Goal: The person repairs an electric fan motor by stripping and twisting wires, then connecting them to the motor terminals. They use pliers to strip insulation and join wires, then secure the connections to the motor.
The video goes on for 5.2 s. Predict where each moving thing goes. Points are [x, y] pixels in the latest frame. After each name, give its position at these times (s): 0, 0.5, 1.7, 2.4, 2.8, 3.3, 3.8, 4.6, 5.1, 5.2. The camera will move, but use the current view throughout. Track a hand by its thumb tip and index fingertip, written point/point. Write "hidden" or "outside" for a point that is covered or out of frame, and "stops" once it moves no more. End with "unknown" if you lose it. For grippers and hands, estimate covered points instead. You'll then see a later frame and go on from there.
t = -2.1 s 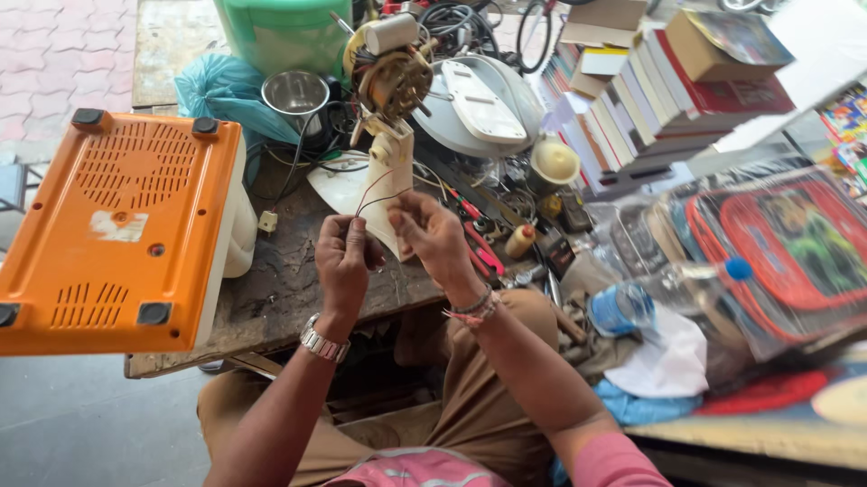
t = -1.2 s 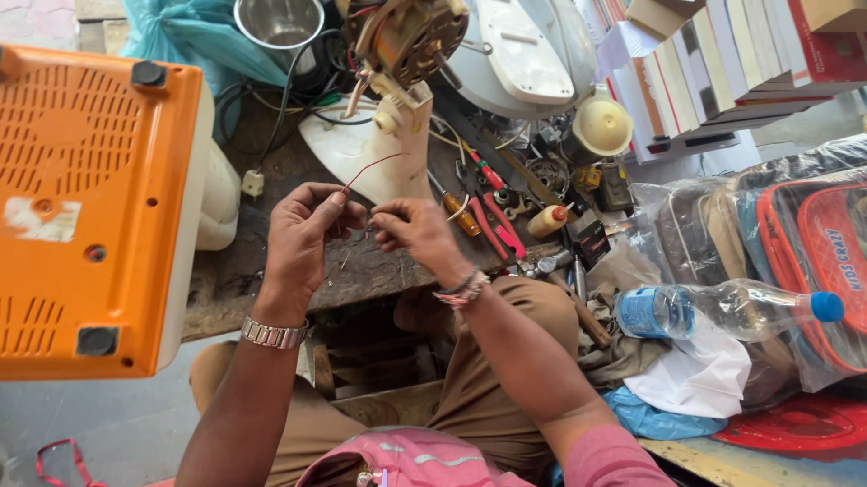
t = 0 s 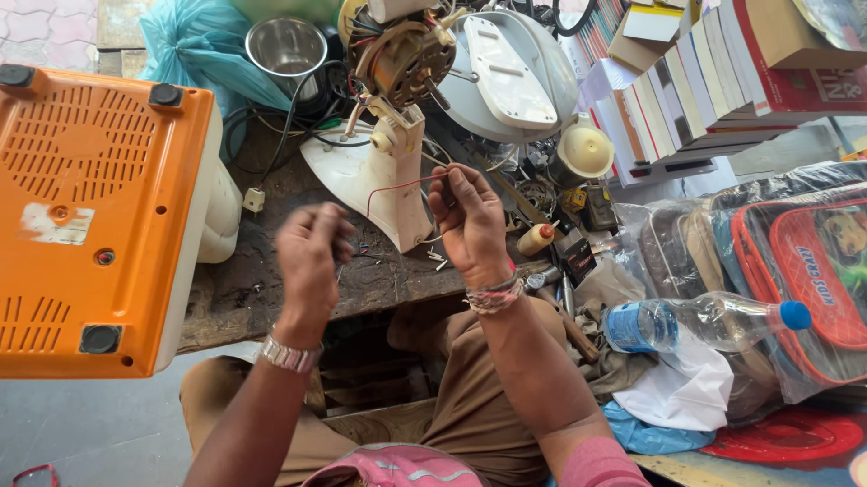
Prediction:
thin red wire: [398, 185] [359, 201] [398, 190] hidden hidden hidden hidden [371, 170] stops
red-handled pliers: [479, 235] [476, 227] [424, 248] [426, 239] [431, 226] [412, 204] [406, 214] [398, 206] [447, 241] [473, 230]
left hand: [330, 201]/[341, 206] [361, 221]/[371, 213] [394, 192]/[397, 192] [402, 203]/[401, 195] [410, 194]/[410, 181] [387, 181]/[386, 179] [376, 179]/[381, 185] [368, 168]/[368, 169] [353, 170]/[357, 173] [348, 174]/[351, 179]
right hand: [461, 172]/[452, 165] [476, 248]/[484, 238] [424, 271]/[412, 250] [417, 276]/[426, 253] [428, 236]/[422, 230] [406, 236]/[409, 212] [409, 234]/[394, 225] [411, 218]/[396, 224] [450, 268]/[460, 271] [474, 256]/[488, 256]

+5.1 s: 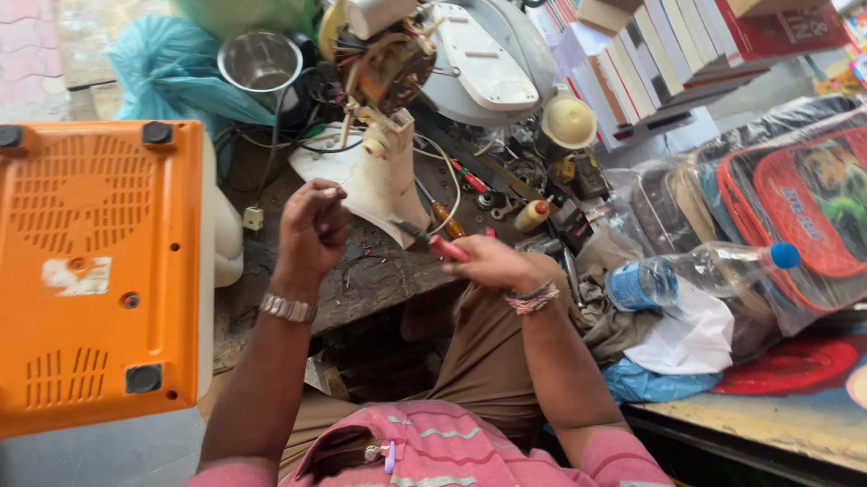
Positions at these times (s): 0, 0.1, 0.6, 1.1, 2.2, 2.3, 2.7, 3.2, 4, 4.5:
thin red wire: [346, 190] [346, 191] [346, 193] [351, 160] [387, 162] [386, 162] [391, 162] [380, 168] [394, 146] [395, 147]
red-handled pliers: [436, 243] [460, 227] [441, 195] [485, 214] stops
left hand: [328, 194]/[334, 196] [324, 199]/[328, 203] [336, 191]/[344, 189] [298, 132]/[306, 128] [377, 161]/[380, 144] [379, 158]/[385, 142] [384, 156]/[392, 138] [386, 145]/[383, 137] [383, 154]/[381, 144] [384, 155]/[380, 146]
right hand: [444, 271]/[454, 271] [465, 254]/[479, 251] [440, 197]/[457, 193] [384, 170]/[383, 154] [400, 170]/[393, 166] [399, 171]/[392, 167] [402, 168]/[395, 165] [379, 177]/[375, 169] [405, 147]/[403, 134] [404, 147]/[407, 134]

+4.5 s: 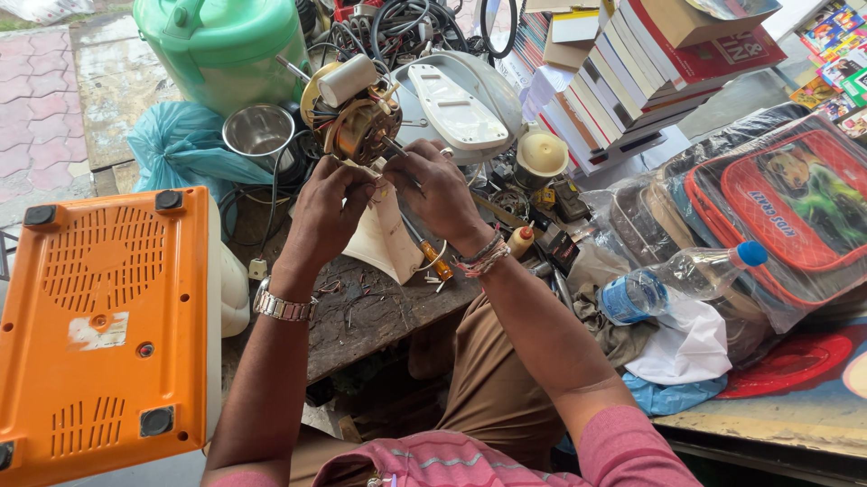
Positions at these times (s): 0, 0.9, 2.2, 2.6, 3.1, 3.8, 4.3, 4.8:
right hand: [387, 179]/[389, 168] [391, 189]/[386, 186] [402, 185]/[402, 166] [390, 189]/[389, 176] [394, 197]/[403, 178] [398, 194]/[399, 173] [397, 185]/[400, 173] [403, 185]/[401, 190]

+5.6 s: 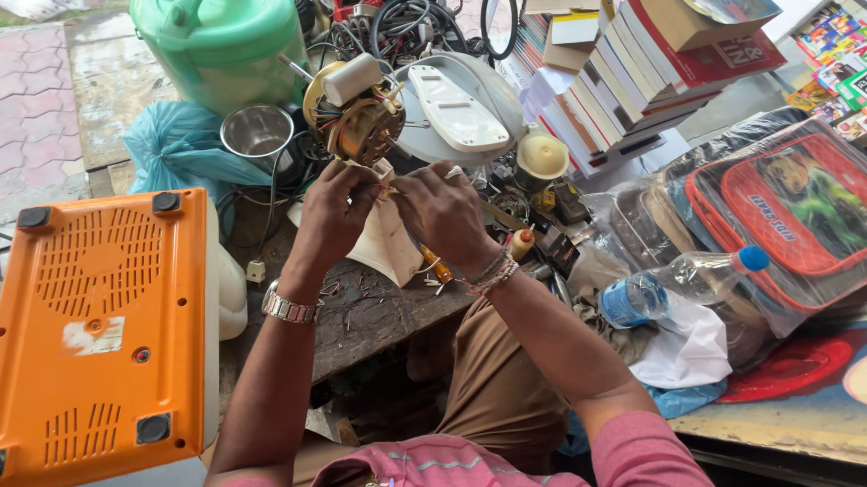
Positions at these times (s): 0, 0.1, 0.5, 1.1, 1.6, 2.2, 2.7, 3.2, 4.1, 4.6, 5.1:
thin red wire: [386, 189] [386, 188] [384, 189] [380, 185] [383, 185] [383, 185] [384, 188] [382, 187] [376, 180] [352, 180] [338, 184]
left hand: [380, 190]/[376, 180] [379, 190]/[375, 180] [377, 188]/[373, 179] [378, 187]/[374, 178] [378, 187]/[374, 178] [378, 183]/[373, 176] [378, 186]/[373, 177] [378, 186]/[373, 180] [374, 184]/[371, 179] [350, 181]/[348, 174] [328, 186]/[331, 182]
right hand: [402, 197]/[401, 183] [395, 196]/[395, 184] [402, 193]/[405, 182] [387, 192]/[386, 182] [396, 194]/[395, 181] [395, 195]/[395, 179] [399, 191]/[405, 176] [392, 193]/[392, 182] [380, 185]/[383, 178] [364, 210]/[382, 178] [382, 188]/[385, 182]

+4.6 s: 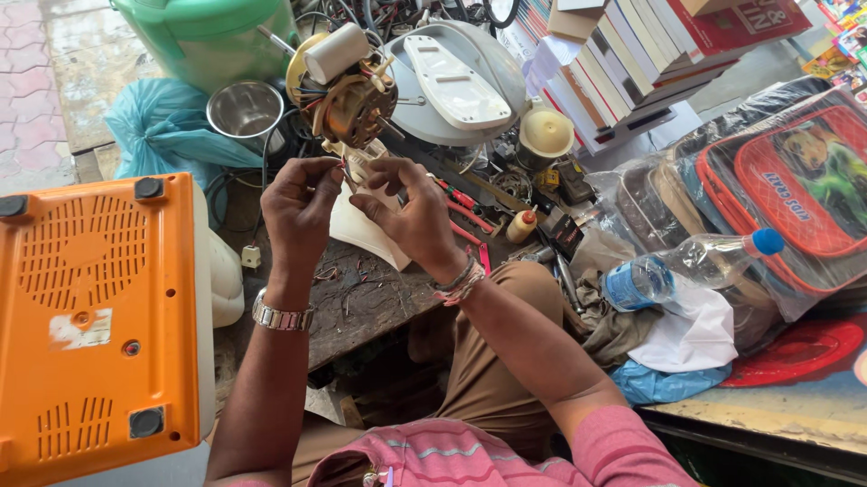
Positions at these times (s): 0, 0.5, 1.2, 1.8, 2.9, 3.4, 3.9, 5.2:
thin red wire: [341, 169] [327, 173] [346, 170] [345, 167] [286, 194] [266, 183] [302, 186] [341, 133]
left hand: [338, 170]/[337, 163] [316, 176]/[320, 171] [326, 180]/[337, 176] [339, 177]/[340, 181] [286, 250]/[297, 241] [242, 209]/[237, 183] [268, 179]/[272, 169] [325, 131]/[333, 132]
right hand: [354, 202]/[372, 167] [372, 177]/[375, 171] [381, 173]/[384, 166] [378, 173]/[379, 167] [396, 266]/[394, 259] [392, 271]/[389, 263] [403, 194]/[403, 181] [365, 163]/[358, 140]

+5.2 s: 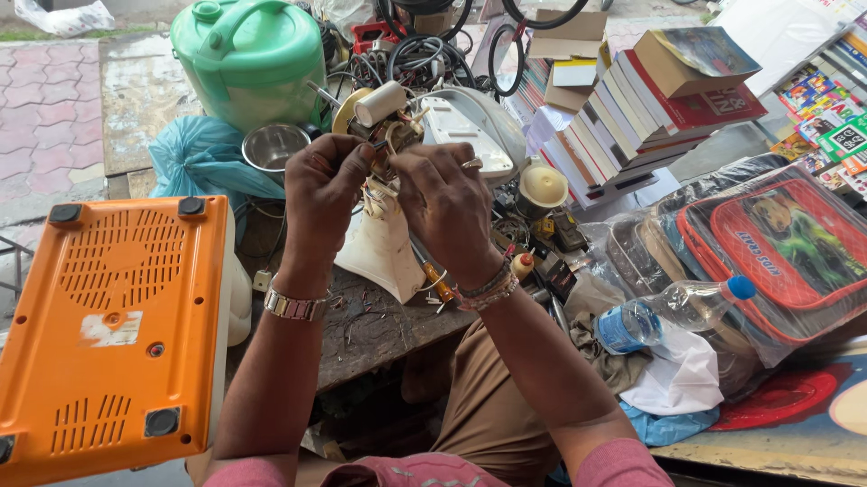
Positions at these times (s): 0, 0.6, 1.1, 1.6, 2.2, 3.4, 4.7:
thin red wire: [378, 153] [374, 148] [373, 148] [374, 139] [376, 173] [384, 149] [386, 154]
left hand: [368, 148]/[373, 150] [367, 146]/[372, 146] [365, 145]/[371, 148] [360, 136]/[364, 137] [356, 174]/[355, 158] [363, 177]/[375, 148] [366, 176]/[381, 148]
right hand: [400, 176]/[398, 155] [379, 166]/[383, 151] [373, 160]/[381, 145] [390, 159]/[397, 152] [403, 169]/[410, 161] [390, 147]/[383, 152] [398, 177]/[407, 156]

